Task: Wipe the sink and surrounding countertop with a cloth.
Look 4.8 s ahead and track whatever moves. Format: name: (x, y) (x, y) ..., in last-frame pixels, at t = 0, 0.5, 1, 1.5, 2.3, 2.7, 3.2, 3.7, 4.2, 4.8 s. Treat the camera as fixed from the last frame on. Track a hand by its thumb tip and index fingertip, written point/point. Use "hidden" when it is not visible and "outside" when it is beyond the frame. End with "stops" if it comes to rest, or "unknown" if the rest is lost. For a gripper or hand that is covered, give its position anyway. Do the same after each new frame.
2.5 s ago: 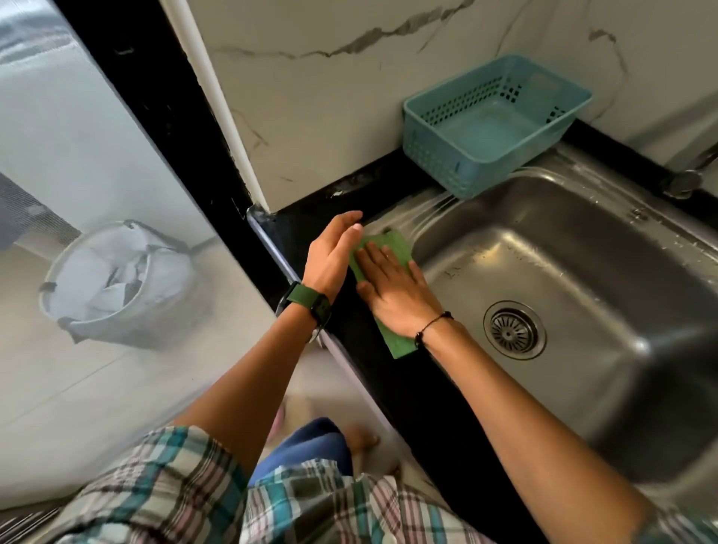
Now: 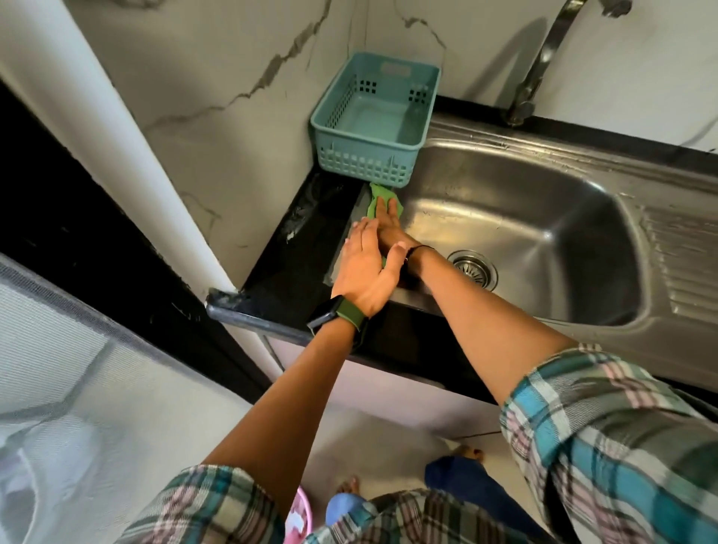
green cleaning cloth: hidden (440, 294) (446, 296) (442, 307) (657, 341) (597, 333) outside outside outside outside
left hand: (399, 243)/(375, 217) (393, 242)/(378, 222) (399, 247)/(388, 234) (475, 269)/(466, 241) (572, 287)/(544, 309) (566, 271)/(554, 268) (678, 346)/(669, 318) (697, 370)/(692, 314) (692, 365)/(676, 309) outside

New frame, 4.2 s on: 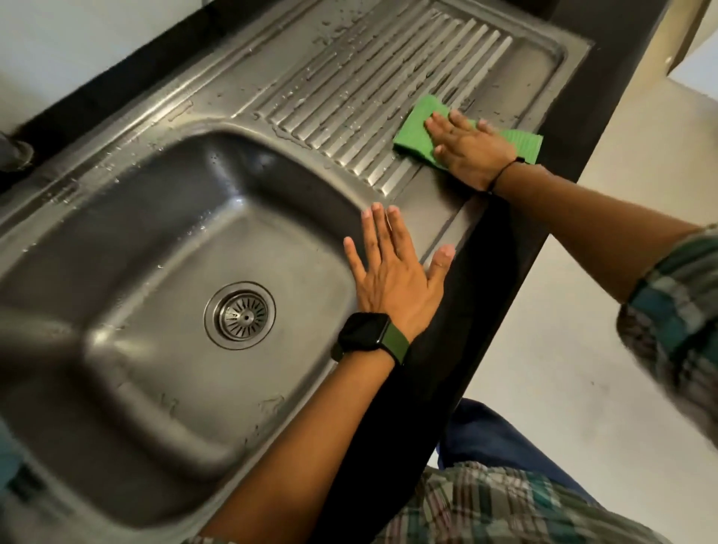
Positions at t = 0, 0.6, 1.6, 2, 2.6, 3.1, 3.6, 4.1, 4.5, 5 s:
green cleaning cloth: (462, 140) (447, 191) (471, 152) (478, 123) (504, 66) (484, 107) (504, 97) (528, 72) (504, 154) (549, 88)
left hand: (445, 246)/(388, 204) (467, 196)/(404, 155) (400, 158)/(393, 118) (408, 156)/(410, 103) (432, 143)/(416, 108) (441, 139)/(423, 109) (468, 108)/(458, 93) (478, 123)/(466, 101) (468, 109)/(461, 92) (487, 120)/(481, 99)
right hand: (438, 147)/(430, 121) (441, 209)/(437, 188) (413, 134)/(461, 123) (430, 97)/(476, 85) (470, 43)/(508, 24) (436, 112)/(463, 84) (464, 96)/(494, 73) (504, 59)/(508, 70) (461, 167)/(466, 169) (521, 86)/(534, 74)

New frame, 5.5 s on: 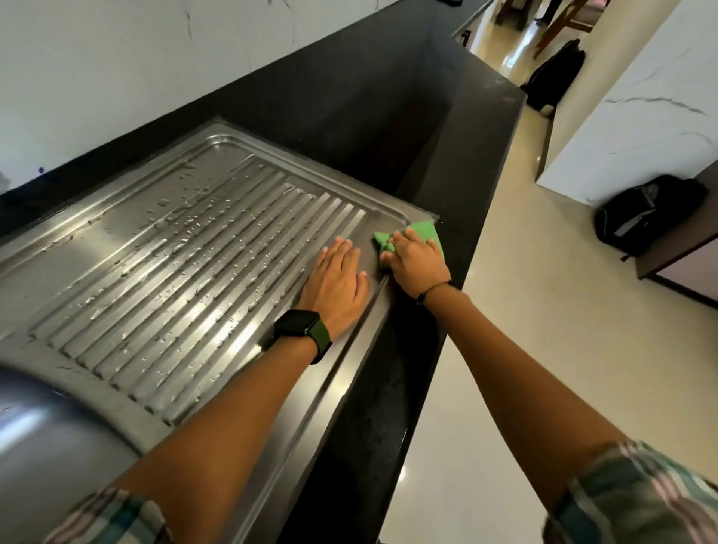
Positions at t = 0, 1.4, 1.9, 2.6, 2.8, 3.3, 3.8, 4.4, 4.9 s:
green cleaning cloth: (411, 243) (377, 200) (313, 171) (334, 179) (349, 189) (264, 150) (238, 140) (339, 207) (311, 230)
left hand: (359, 269)/(353, 244) (324, 232)/(289, 216) (322, 218)/(283, 206) (302, 214)/(260, 209) (302, 213)/(260, 209) (300, 212)/(258, 207) (300, 212)/(258, 208) (291, 235)/(258, 216) (267, 244)/(232, 240)
right hand: (383, 252)/(386, 241) (376, 220)/(357, 203) (312, 187)/(298, 181) (335, 198)/(317, 189) (351, 211)/(331, 193) (263, 164)/(253, 163) (237, 154)/(223, 144) (346, 234)/(316, 211) (336, 256)/(289, 258)

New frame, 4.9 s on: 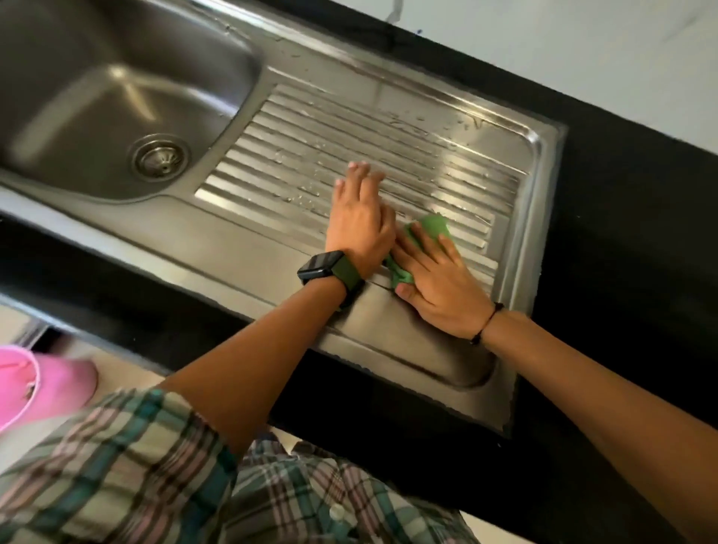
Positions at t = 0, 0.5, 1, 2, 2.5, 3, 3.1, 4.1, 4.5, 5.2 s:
green cleaning cloth: (417, 247) (321, 215) (427, 282) (214, 159) (371, 257) (238, 154) (211, 152) (240, 141) (239, 142) (320, 188)
left hand: (381, 202)/(378, 172) (263, 190)/(250, 178) (191, 168)/(197, 172) (195, 169)/(195, 162) (242, 144)/(251, 144) (217, 155)/(200, 132) (216, 156)/(200, 129) (237, 147)/(226, 128) (238, 152)/(225, 137) (266, 143)/(251, 130)
right hand: (386, 280)/(383, 236) (311, 250)/(290, 211) (427, 307)/(394, 275) (201, 197)/(170, 166) (369, 276)/(344, 241) (228, 196)/(199, 167) (211, 184)/(181, 158) (230, 174)/(206, 148) (234, 160)/(215, 136) (315, 190)/(298, 161)

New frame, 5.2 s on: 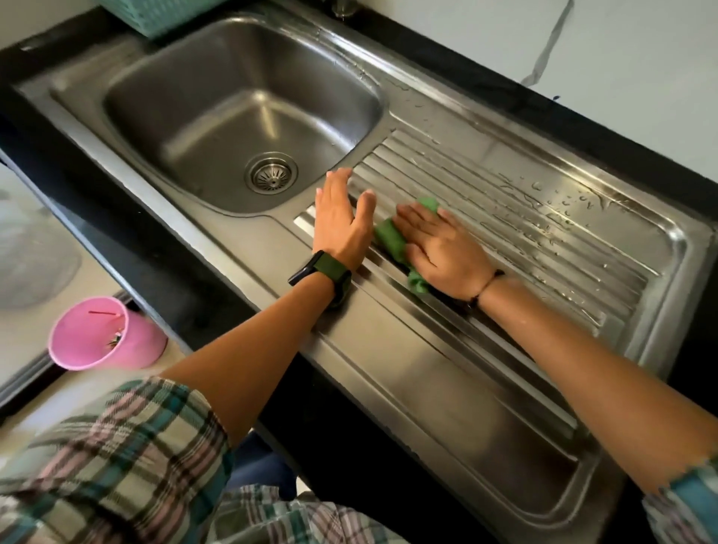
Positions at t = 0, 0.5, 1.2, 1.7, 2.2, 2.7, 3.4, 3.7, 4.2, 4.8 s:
green cleaning cloth: (411, 240) (344, 174) (519, 317) (436, 242) (556, 341) (570, 349) (582, 320) (578, 328) (512, 277) (462, 249)
left hand: (371, 191)/(359, 172) (369, 196)/(350, 165) (458, 205)/(439, 180) (437, 206)/(431, 179) (500, 274)/(500, 231) (545, 279)/(545, 232) (528, 266)/(528, 220) (446, 213)/(439, 174) (447, 193)/(434, 162) (428, 192)/(419, 164)
right hand: (405, 241)/(394, 208) (339, 194)/(327, 160) (517, 325)/(502, 280) (418, 253)/(407, 222) (541, 334)/(571, 308) (530, 331)/(591, 321) (552, 302)/(599, 287) (532, 331)/(589, 306) (488, 295)/(502, 239) (445, 249)/(436, 209)

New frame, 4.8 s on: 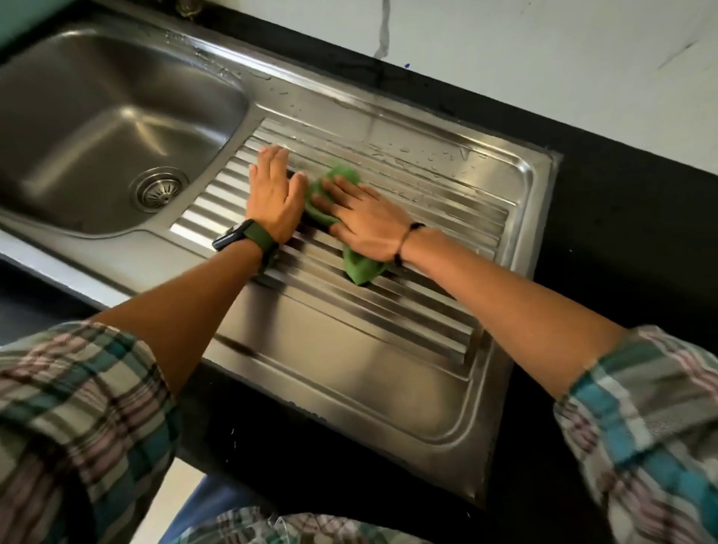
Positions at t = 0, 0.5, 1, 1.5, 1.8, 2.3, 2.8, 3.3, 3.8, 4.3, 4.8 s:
green cleaning cloth: (346, 220) (408, 245) (281, 182) (421, 259) (401, 242) (275, 186) (327, 214) (332, 216) (246, 166) (317, 222) (290, 204)
left hand: (298, 171)/(286, 147) (297, 165)/(288, 145) (285, 161)/(275, 144) (264, 173)/(251, 161) (258, 167)/(240, 149) (255, 167)/(239, 147) (247, 162)/(233, 146) (247, 145)/(235, 133) (237, 146)/(230, 136) (245, 147)/(242, 141) (250, 150)/(250, 138)
right hand: (328, 223)/(312, 187) (389, 250)/(373, 209) (267, 199)/(250, 156) (396, 265)/(382, 220) (371, 251)/(360, 207) (249, 194)/(235, 154) (299, 217)/(285, 180) (302, 221)/(291, 182) (228, 174)/(213, 140) (286, 217)/(282, 180) (261, 193)/(262, 155)

